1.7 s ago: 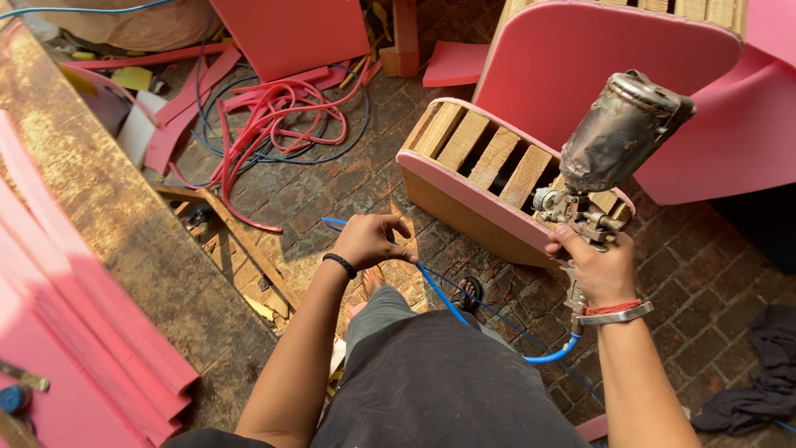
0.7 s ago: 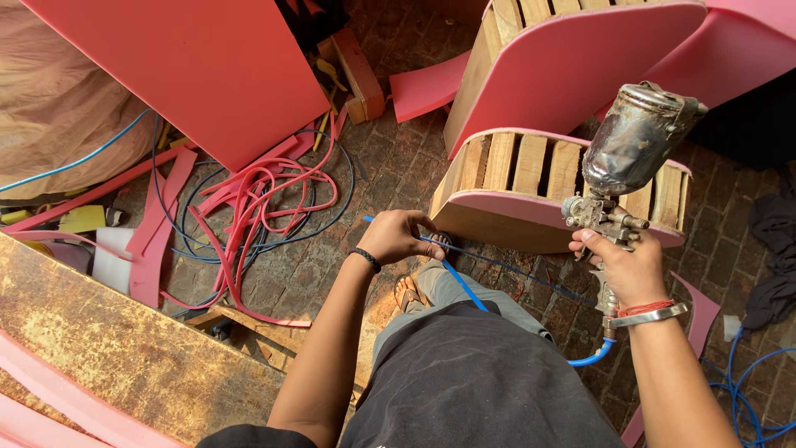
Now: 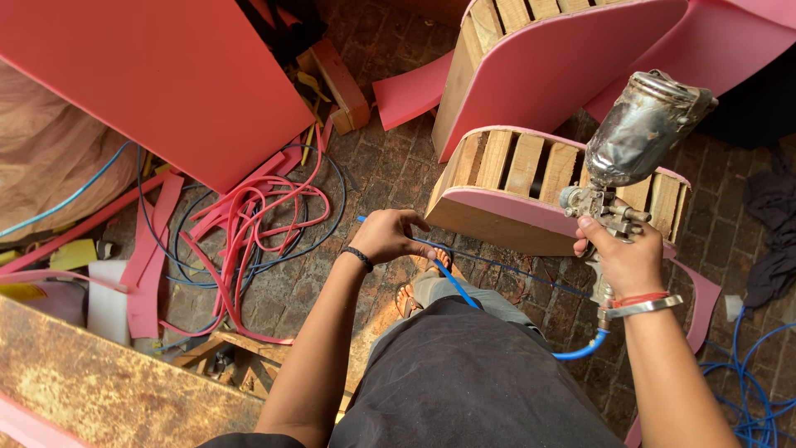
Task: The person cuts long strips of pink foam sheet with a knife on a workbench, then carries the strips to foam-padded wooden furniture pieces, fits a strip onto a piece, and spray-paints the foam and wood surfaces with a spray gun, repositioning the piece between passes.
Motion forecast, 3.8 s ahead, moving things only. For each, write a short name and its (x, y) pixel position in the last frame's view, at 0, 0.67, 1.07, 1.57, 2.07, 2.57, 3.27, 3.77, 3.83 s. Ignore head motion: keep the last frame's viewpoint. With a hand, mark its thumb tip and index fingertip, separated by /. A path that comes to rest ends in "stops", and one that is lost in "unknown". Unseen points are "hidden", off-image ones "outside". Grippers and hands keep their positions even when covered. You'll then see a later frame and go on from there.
metal spray gun: (622, 164) (586, 203) (514, 258) (460, 265) (420, 264) (384, 263) (390, 292) (501, 356) (534, 368)
blue air hose: (455, 284) (416, 263) (332, 253) (296, 257) (278, 213) (269, 189) (268, 202) (309, 236) (322, 243)
left hand: (435, 261)/(424, 230) (412, 230)/(419, 206) (334, 212)/(354, 197) (306, 205)/(324, 194) (302, 177)/(310, 173) (297, 162)/(300, 157) (308, 164)/(310, 158) (344, 186)/(340, 179) (353, 191)/(347, 185)
right hand: (582, 220)/(586, 213) (537, 261)/(545, 253) (465, 289)/(476, 288) (425, 285)/(445, 286) (391, 280)/(408, 285) (360, 272)/(388, 290) (368, 288)/(396, 309) (454, 333)/(482, 351) (477, 341)/(500, 353)

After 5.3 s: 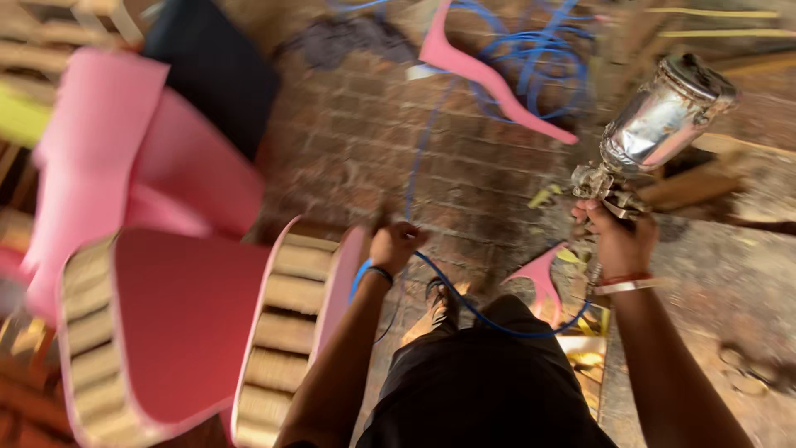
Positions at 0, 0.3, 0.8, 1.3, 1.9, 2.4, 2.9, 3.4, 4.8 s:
metal spray gun: (641, 147) outside outside outside outside outside hidden hidden hidden
blue air hose: (463, 299) (483, 244) (513, 219) (500, 234) (442, 227) stops
long pink foam strip: hidden hidden hidden outside outside outside outside outside (232, 419)
left hand: (428, 237)/(418, 239) (490, 147)/(478, 148) (591, 142)/(586, 131) (584, 189)/(586, 185) (617, 380)/(624, 384) outside outside outside (272, 430)/(278, 421)
right hand: (593, 199)/(594, 195) (760, 220)/(768, 233) (780, 258)/outside (748, 259)/(784, 287) outside outside outside outside (239, 406)/(207, 404)

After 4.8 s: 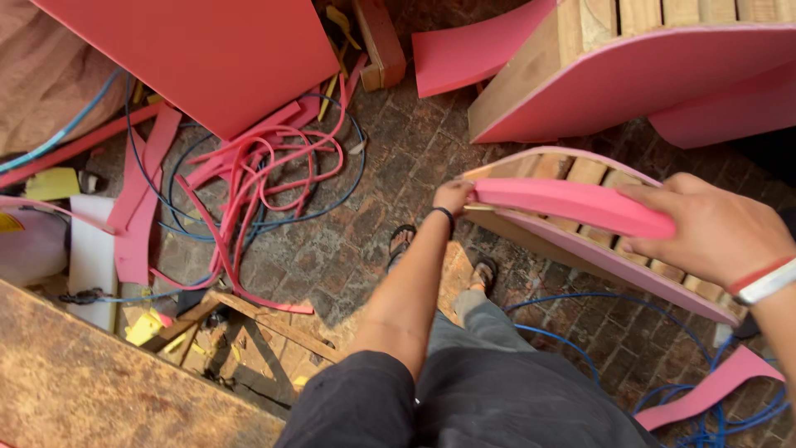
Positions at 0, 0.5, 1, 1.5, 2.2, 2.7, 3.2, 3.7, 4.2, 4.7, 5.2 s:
long pink foam strip: (585, 204) (586, 215) (585, 223) (595, 232) (611, 243) (630, 251) (677, 265) (665, 271) (662, 272) (677, 287) (672, 292)
left hand: (477, 175)/(476, 176) (504, 189)/(504, 193) (505, 196)/(504, 198) (500, 202)/(501, 199) (531, 205)/(500, 215) (560, 220)/(516, 184) (559, 204)/(532, 167) (568, 222)/(561, 193) (609, 259)/(624, 240) (632, 272)/(648, 259) (669, 295)/(695, 286)
right hand: (633, 249)/(632, 194) (639, 265)/(636, 208) (625, 273)/(623, 212) (651, 285)/(644, 228) (658, 291)/(658, 246) (628, 281)/(630, 237) (713, 312)/(725, 274) (693, 308)/(690, 273) (688, 304)/(687, 272) (729, 333)/(745, 302) (724, 342)/(742, 316)

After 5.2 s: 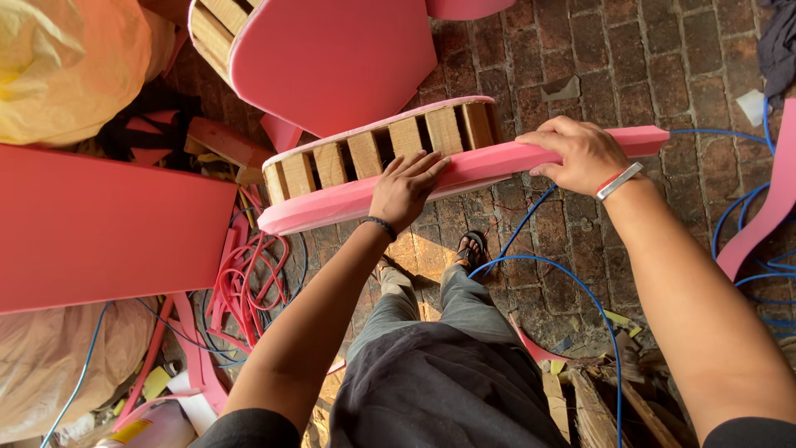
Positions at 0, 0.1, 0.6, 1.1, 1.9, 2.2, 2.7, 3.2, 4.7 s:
long pink foam strip: (454, 171) (455, 170) (397, 190) (393, 194) (395, 192) (395, 190) (394, 187) (369, 181) (325, 178)
left hand: (436, 180)/(449, 156) (432, 180)/(447, 156) (488, 179)/(503, 155) (485, 182)/(498, 160) (480, 185)/(497, 162) (481, 184)/(497, 161) (486, 177)/(500, 154) (435, 192)/(426, 151) (303, 223)/(286, 196)
right hand: (536, 173)/(522, 141) (532, 175)/(520, 144) (517, 173)/(501, 143) (509, 177)/(503, 148) (524, 173)/(516, 157) (526, 186)/(511, 162) (516, 187)/(510, 151) (484, 188)/(474, 135) (316, 225)/(279, 186)

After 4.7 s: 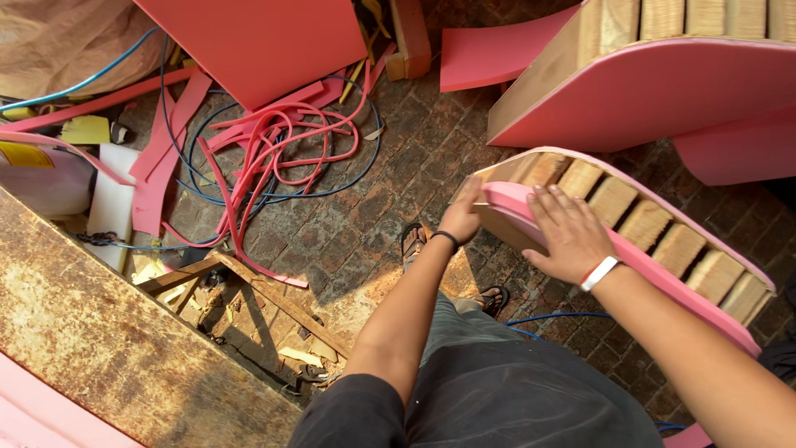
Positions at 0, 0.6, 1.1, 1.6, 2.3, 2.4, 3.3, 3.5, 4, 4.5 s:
long pink foam strip: (622, 259) (589, 193) (712, 236) outside outside outside outside stops
left hand: (472, 211)/(477, 173) (478, 222)/(499, 213) (508, 217)/(498, 208) (528, 221)/(485, 178) (603, 359)/(657, 324) (601, 359)/(660, 328) (454, 443)/outside outside outside outside
right hand: (527, 253)/(532, 193) (521, 265)/(530, 203) (525, 259)/(547, 209) (555, 292)/(615, 249) (679, 354)/(691, 341) (664, 355)/(684, 345) outside outside outside outside

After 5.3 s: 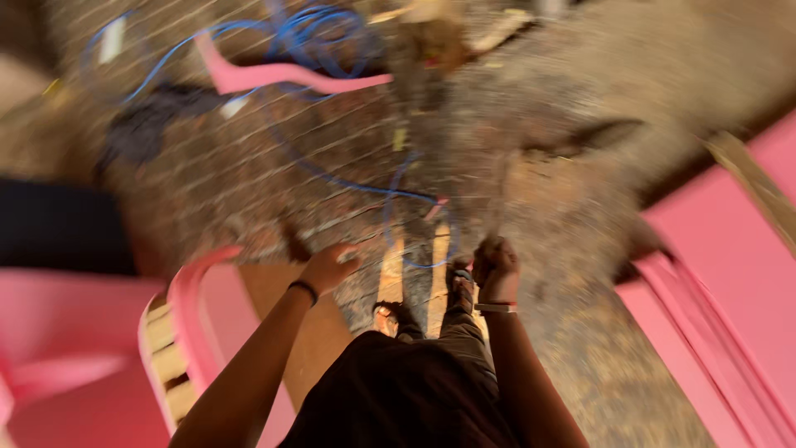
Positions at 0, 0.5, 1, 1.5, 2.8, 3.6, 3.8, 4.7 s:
long pink foam strip: (189, 330) (189, 330) (70, 296) (82, 299) (90, 307) (91, 309) (93, 312) (93, 326)
long metal knife: (500, 205) (236, 217) (174, 241) (153, 270) (235, 247) (111, 251) (122, 242) (122, 248)
left hand: (357, 263)/(354, 248) (236, 287)/(223, 276) (186, 285)/(183, 285) (186, 280)/(185, 288) (199, 276)/(203, 269) (186, 282)/(200, 287) (190, 282)/(203, 286) (193, 282)/(204, 287)
right hand: (495, 248)/(493, 254) (315, 244)/(313, 237) (259, 247)/(257, 245) (243, 267)/(240, 266) (315, 229)/(303, 230) (192, 261)/(194, 267) (203, 262)/(197, 266) (200, 251)/(205, 250)

